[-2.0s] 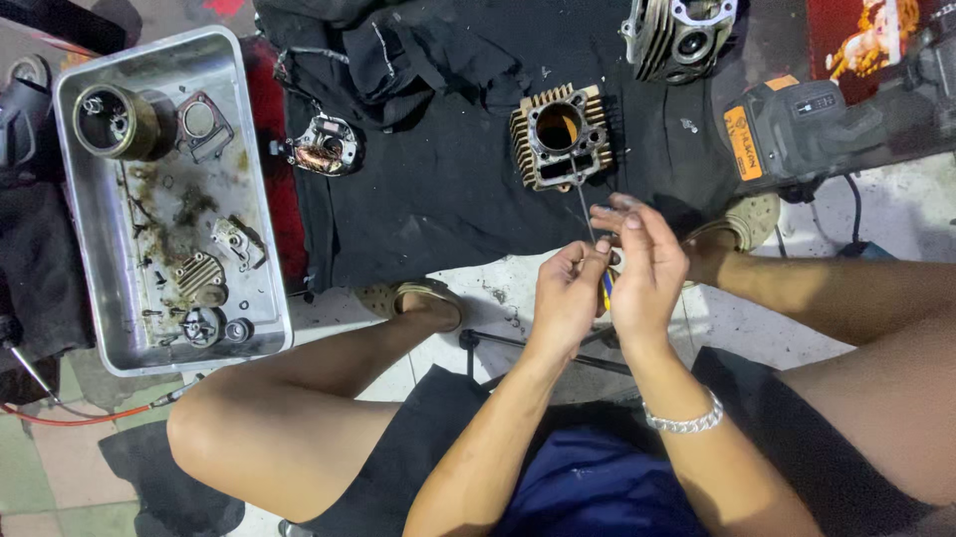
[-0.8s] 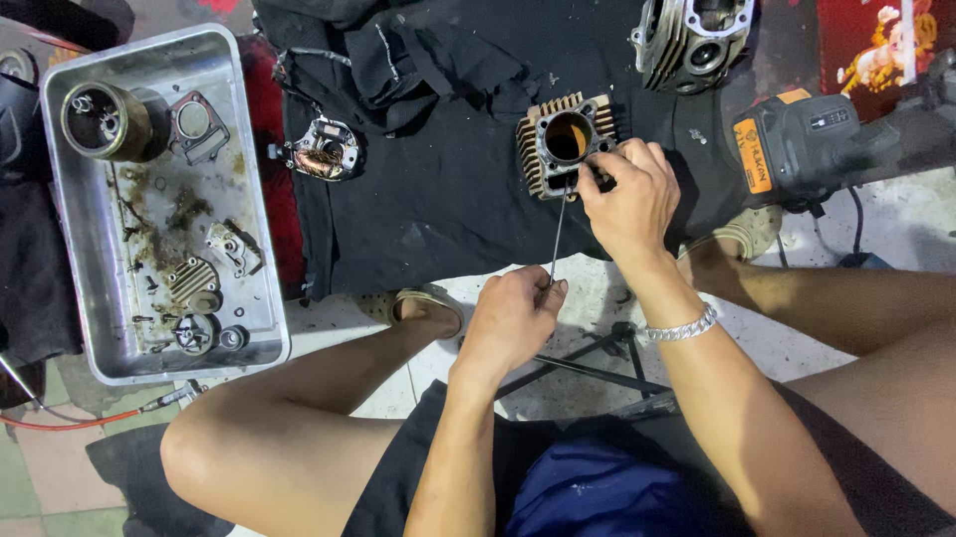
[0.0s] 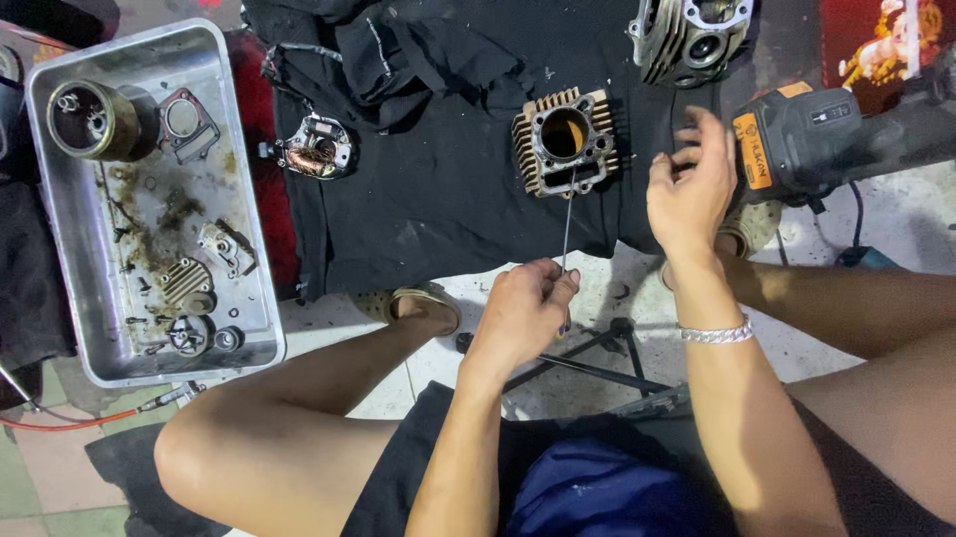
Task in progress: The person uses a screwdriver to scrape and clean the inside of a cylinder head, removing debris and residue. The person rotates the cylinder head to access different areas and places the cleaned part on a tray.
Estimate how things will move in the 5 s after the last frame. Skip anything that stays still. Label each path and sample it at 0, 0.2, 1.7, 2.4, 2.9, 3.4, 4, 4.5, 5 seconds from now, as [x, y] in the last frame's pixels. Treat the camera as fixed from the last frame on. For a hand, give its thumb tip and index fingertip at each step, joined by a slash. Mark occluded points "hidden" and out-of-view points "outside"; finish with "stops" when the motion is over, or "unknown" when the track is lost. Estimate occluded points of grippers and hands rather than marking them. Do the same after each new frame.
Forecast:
yellow and blue screwdriver: [565, 257] [569, 257] [607, 243] [603, 252] [591, 247] [609, 256] [606, 242] [609, 242] [619, 241]
left hand: [578, 274]/[568, 294] [580, 273]/[568, 295] [616, 243]/[617, 278] [614, 246]/[615, 277] [601, 225]/[599, 260] [623, 256]/[622, 270] [621, 252]/[624, 264] [621, 242]/[622, 258] [625, 240]/[628, 261]
right hand: [668, 159]/[683, 125] [659, 152]/[661, 139] [666, 263]/[739, 200] [655, 261]/[712, 190] [619, 238]/[691, 182] [673, 235]/[668, 198] [652, 245]/[640, 210] [681, 249]/[695, 196] [725, 269]/[827, 192]

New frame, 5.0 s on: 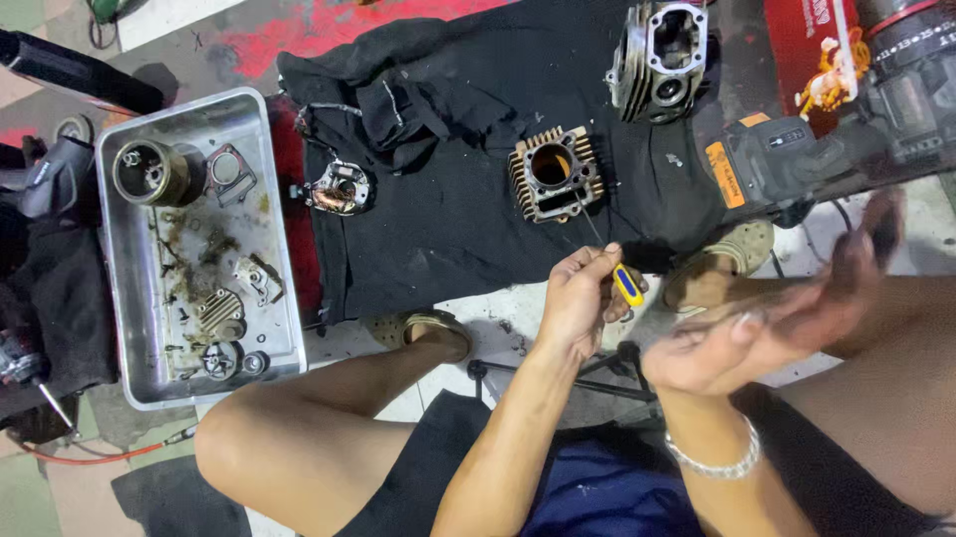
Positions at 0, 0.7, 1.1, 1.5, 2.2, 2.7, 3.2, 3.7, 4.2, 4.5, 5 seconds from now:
yellow and blue screwdriver: [606, 251] [596, 249] [598, 249] [600, 244] [609, 226] [589, 248] [576, 267] [564, 263] stops
left hand: [612, 250]/[616, 267] [607, 251]/[607, 263] [607, 249]/[609, 262] [608, 246]/[612, 258] [624, 235]/[629, 242] [599, 270]/[604, 270] [583, 266]/[584, 279] [569, 254]/[573, 267] stops
right hand: [683, 250]/[757, 184] [621, 241]/[614, 223] [623, 238]/[613, 224] [624, 236]/[613, 223] [649, 209]/[637, 197] [616, 242]/[613, 230] [596, 219]/[601, 205] [575, 197]/[580, 184] [578, 203]/[588, 196] [585, 200]/[592, 196] [581, 202]/[584, 191]

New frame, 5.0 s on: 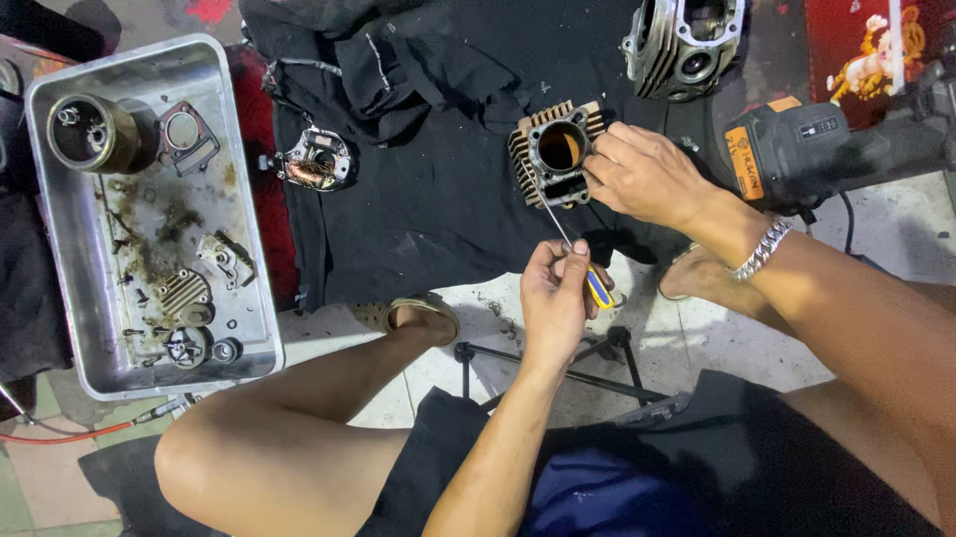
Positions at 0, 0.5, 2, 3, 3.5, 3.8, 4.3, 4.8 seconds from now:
yellow and blue screwdriver: [574, 249] [572, 248] [571, 248] [623, 244] [624, 234] [629, 236] [652, 203] [671, 209]
left hand: [580, 242]/[585, 256] [577, 237]/[581, 251] [578, 238]/[583, 254] [637, 238]/[640, 260] [640, 243]/[639, 258] [647, 238]/[645, 256] [669, 204]/[676, 203] [677, 194]/[677, 219]
right hand: [591, 181]/[595, 168] [639, 149]/[651, 148] [628, 144]/[639, 138] [686, 224]/[702, 189] [683, 233]/[684, 195] [686, 215]/[672, 193] [724, 143]/[688, 135] [841, 146]/[864, 86]

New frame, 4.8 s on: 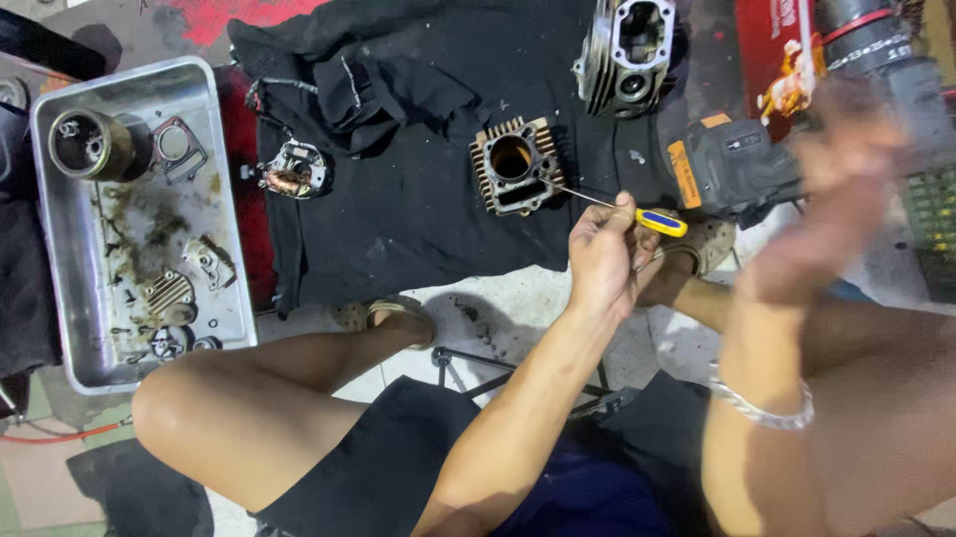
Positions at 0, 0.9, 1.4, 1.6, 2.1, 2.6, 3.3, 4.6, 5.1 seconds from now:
yellow and blue screwdriver: [618, 207] [579, 231] [583, 226] [584, 227] [577, 228] [571, 226] [578, 221] [616, 203] [625, 214]
left hand: [623, 194]/[624, 216] [597, 220]/[596, 234] [612, 250]/[620, 254] [609, 246]/[618, 250] [602, 246]/[611, 254] [586, 245]/[595, 251] [590, 226]/[603, 233] [620, 189]/[631, 205] [635, 202]/[646, 221]
right hand: [741, 143]/[762, 93] [643, 188]/[654, 149] [609, 229]/[594, 231] [608, 228]/[591, 230] [600, 224]/[586, 232] [589, 209]/[579, 191] [616, 191]/[602, 173] [746, 139]/[741, 85] [755, 143]/[726, 100]

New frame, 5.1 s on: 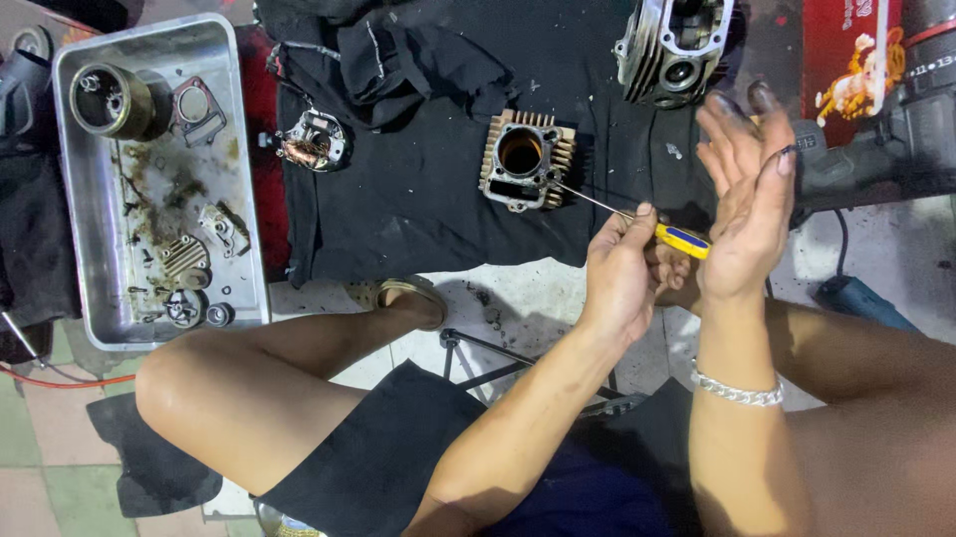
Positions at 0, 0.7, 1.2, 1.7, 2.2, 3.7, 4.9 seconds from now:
yellow and blue screwdriver: [633, 218] [589, 257] [588, 246] [602, 234] [554, 241] [538, 240] [531, 267]
left hand: [645, 206]/[656, 227] [599, 255]/[613, 272] [602, 258]/[614, 275] [589, 272]/[580, 281] [544, 236]/[550, 248] [535, 233]/[546, 246] [520, 233]/[527, 251]
right hand: [786, 158]/[758, 100] [645, 183]/[624, 165] [588, 236]/[583, 238] [597, 242]/[591, 255] [557, 252]/[551, 271] [541, 250]/[544, 256] [532, 261]/[519, 269]

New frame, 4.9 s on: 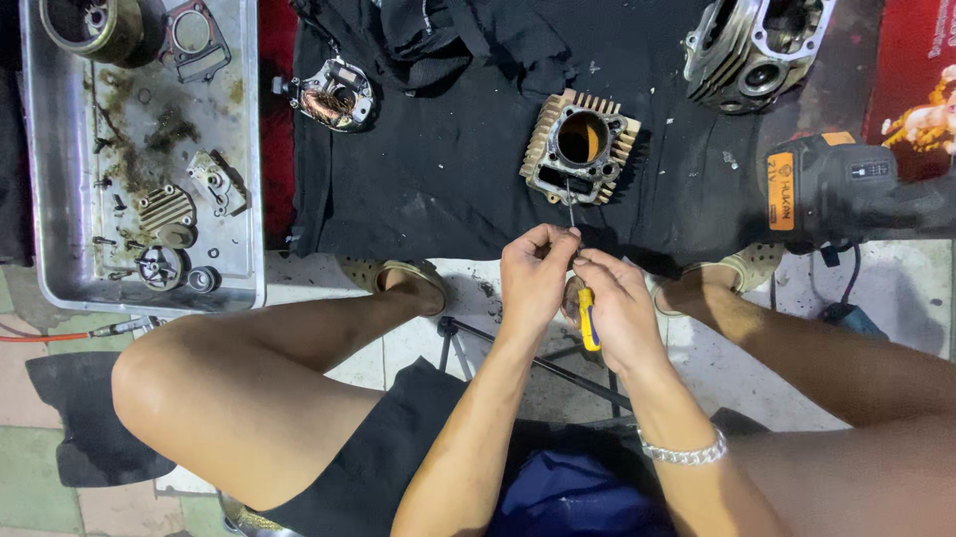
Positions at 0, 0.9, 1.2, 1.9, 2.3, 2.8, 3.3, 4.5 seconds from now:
yellow and blue screwdriver: [580, 268] [542, 242] [555, 213] [540, 252] [541, 249] [542, 239] [528, 238] [501, 274]
left hand: [573, 230]/[576, 250] [429, 282]/[360, 235] [565, 259]/[456, 157] [481, 246]/[445, 184] [484, 246]/[451, 183] [394, 290]/[339, 224] [517, 247]/[433, 160] [435, 209]/[442, 172]
right hand: [582, 262]/[566, 269] [547, 217]/[528, 213] [555, 202]/[532, 215] [542, 221]/[532, 231] [543, 222]/[531, 228] [549, 209]/[537, 214] [538, 213]/[527, 223] [503, 265]/[498, 261]

